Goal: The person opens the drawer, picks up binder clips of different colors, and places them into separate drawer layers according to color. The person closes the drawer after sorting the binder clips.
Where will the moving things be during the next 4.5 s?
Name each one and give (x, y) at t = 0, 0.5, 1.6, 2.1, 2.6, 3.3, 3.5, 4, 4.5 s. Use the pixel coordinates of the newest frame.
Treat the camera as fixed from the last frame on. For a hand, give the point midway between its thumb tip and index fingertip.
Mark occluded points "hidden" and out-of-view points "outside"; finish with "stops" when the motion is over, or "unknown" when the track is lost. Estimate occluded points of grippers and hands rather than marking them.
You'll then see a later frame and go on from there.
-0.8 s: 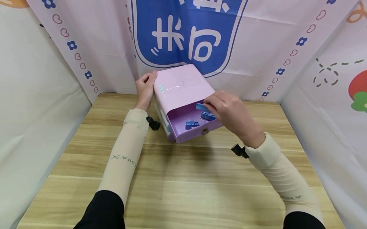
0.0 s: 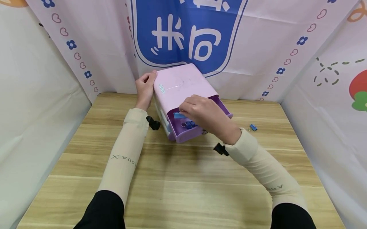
right hand: (176, 113) (173, 115) (185, 115) (205, 110) (228, 109) (243, 112) (244, 114) (248, 120) (247, 125)

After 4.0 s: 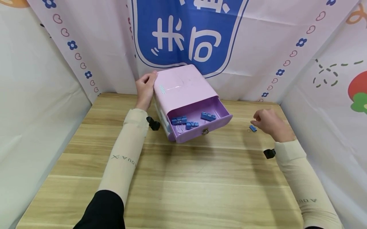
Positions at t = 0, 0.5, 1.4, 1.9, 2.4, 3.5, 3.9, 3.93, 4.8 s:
small blue binder clip: (253, 128) (252, 129) (255, 123) (253, 118) (247, 112) (229, 103) (215, 104) (214, 104) (195, 112)
right hand: (247, 121) (247, 126) (250, 122) (247, 117) (241, 112) (224, 103) (210, 104) (208, 105) (191, 111)

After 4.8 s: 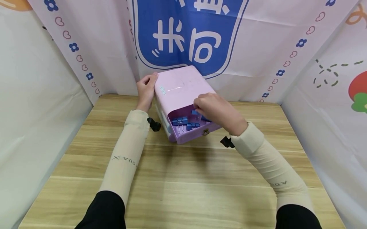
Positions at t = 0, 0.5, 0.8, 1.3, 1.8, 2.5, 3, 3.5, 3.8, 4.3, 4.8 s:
purple plastic drawer: (201, 123) (201, 123) (201, 123) (201, 123) (201, 123) (201, 122) (200, 120) (198, 116) (195, 112) (193, 110) hidden
right hand: (191, 111) (194, 113) (200, 115) (210, 131) (205, 135) (202, 138) (203, 132) (199, 125) (196, 120) (192, 115) unknown

